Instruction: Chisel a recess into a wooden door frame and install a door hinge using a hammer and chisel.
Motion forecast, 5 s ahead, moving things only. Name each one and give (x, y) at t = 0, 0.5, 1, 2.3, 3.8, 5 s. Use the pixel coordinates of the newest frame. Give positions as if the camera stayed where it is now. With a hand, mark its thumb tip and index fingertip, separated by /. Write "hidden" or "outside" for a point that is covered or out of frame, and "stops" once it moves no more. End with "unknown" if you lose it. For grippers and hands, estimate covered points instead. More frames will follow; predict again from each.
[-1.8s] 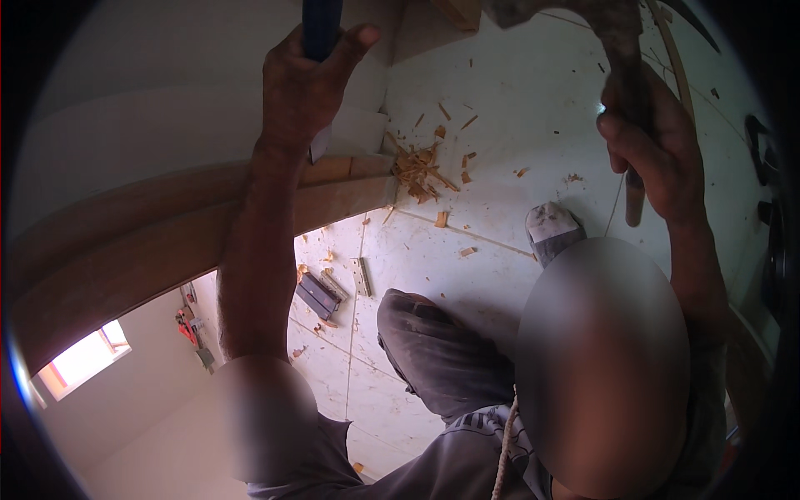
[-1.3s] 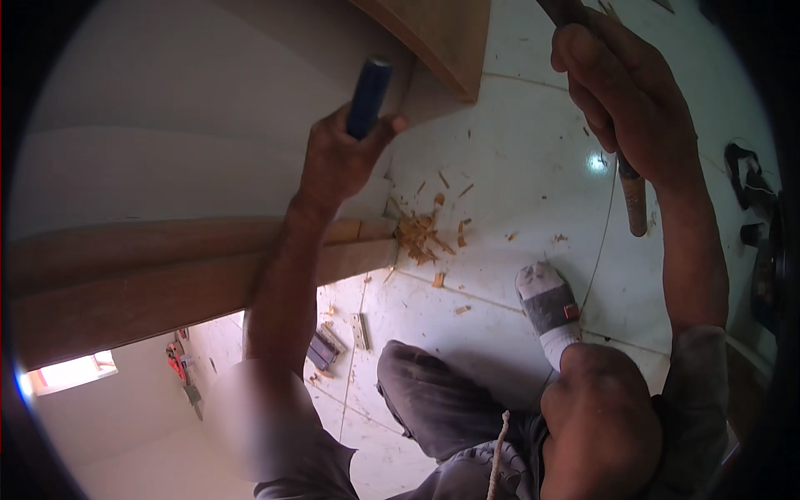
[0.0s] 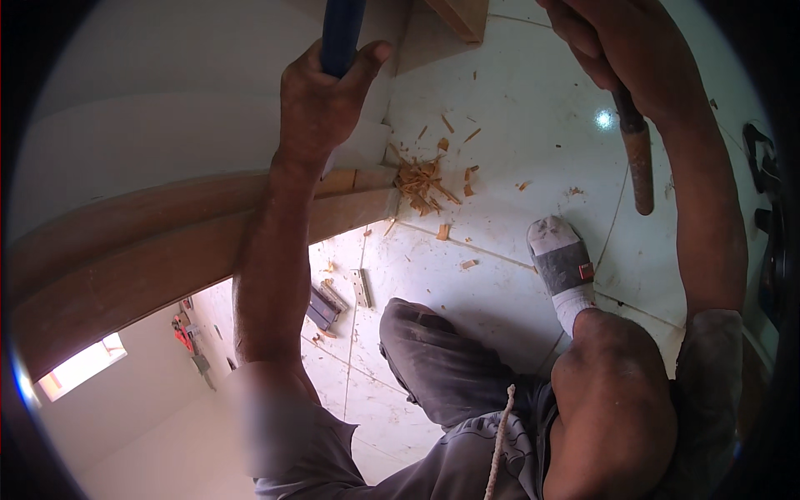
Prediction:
blue-handled chisel: (338, 57) (346, 66) (344, 71) (329, 79) (391, 56) (410, 68)
claw hammer: (622, 97) (614, 119) (624, 138) (619, 131) (591, 117) (578, 140)
left hand: (386, 50)/(361, 78) (395, 59)/(365, 82) (391, 63)/(362, 90) (379, 63)/(349, 98) (438, 63)/(397, 84) (450, 77)/(404, 92)
right hand: outside outside/(532, 30) outside/(542, 32) outside/(516, 13) (543, 44)/(561, 88) (542, 56)/(555, 89)

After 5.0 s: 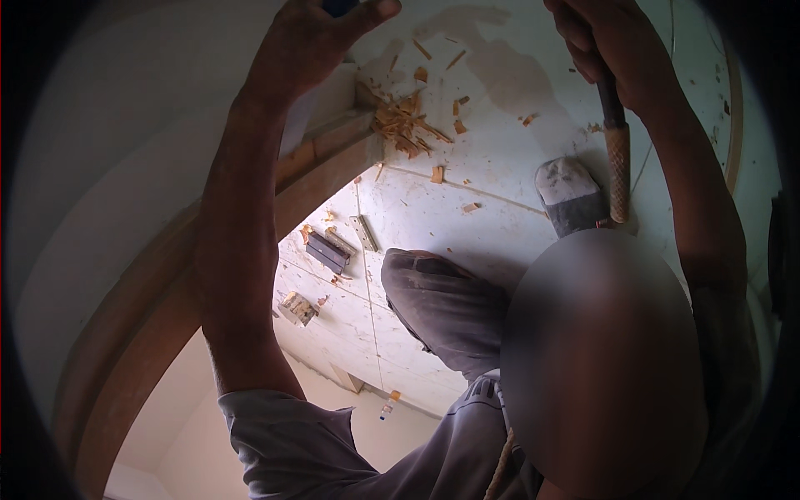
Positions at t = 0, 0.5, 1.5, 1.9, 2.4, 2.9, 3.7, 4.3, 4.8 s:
blue-handled chisel: (338, 6) (343, 9) (350, 12) (336, 11) (342, 11) (325, 6) (336, 17) stops
claw hammer: (608, 90) (594, 86) (596, 69) (596, 56) (595, 51) (596, 45) (588, 50) (569, 50) (551, 71)
left hand: (399, 3)/(342, 37) (406, 6)/(350, 29) (403, 25)/(344, 44) (388, 11)/(341, 34) (390, 43)/(344, 36) (381, 12)/(331, 42) (385, 24)/(331, 49) (392, 25)/(340, 46) (381, 28)/(332, 53)
right hand: outside/(568, 9) outside outside outside outside outside outside outside outside

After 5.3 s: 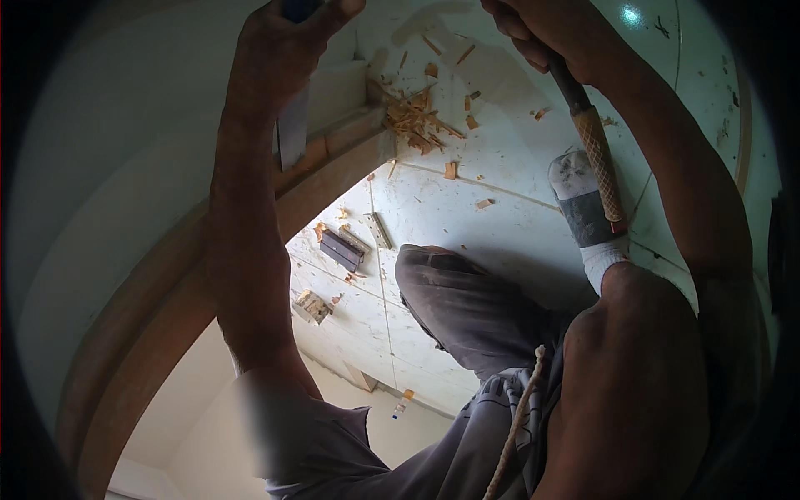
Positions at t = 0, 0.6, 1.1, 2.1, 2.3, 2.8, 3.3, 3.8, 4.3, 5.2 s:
blue-handled chisel: (299, 10) (325, 14) (312, 9) (265, 7) (286, 14) (289, 16) (282, 19) (269, 15) (292, 18) (315, 16)
claw hammer: (566, 82) (578, 67) (608, 38) (600, 53) (593, 57) (610, 40) (590, 37) (598, 51) (604, 56) (616, 66)
left hand: outside/(318, 31) (398, 5)/(338, 36) (380, 0)/(325, 35) outside/(305, 19) outside/(309, 26) outside/(315, 33) outside/(310, 35) outside/(295, 25) (368, 1)/(309, 42) outside/(334, 33)
right hand: outside/(506, 9) outside outside outside outside unknown

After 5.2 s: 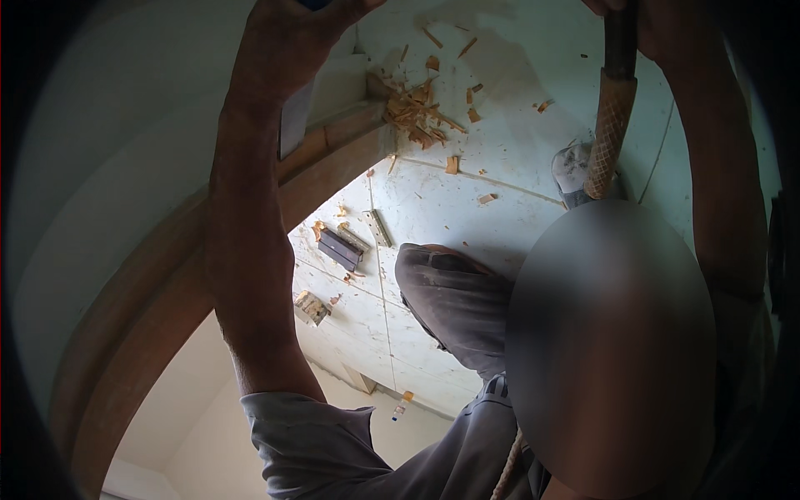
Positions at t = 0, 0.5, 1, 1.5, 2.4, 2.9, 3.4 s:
blue-handled chisel: (314, 4) (316, 8) (310, 6) (312, 11) (233, 5) (294, 1) (338, 0)
claw hammer: (620, 47) (613, 28) (610, 9) (593, 19) (595, 37) (600, 48) (605, 54)
left hand: outside/(333, 21) outside/(327, 23) outside/(320, 26) (369, 11)/(320, 40) outside/(277, 3) outside/(328, 8) outside/(359, 23)

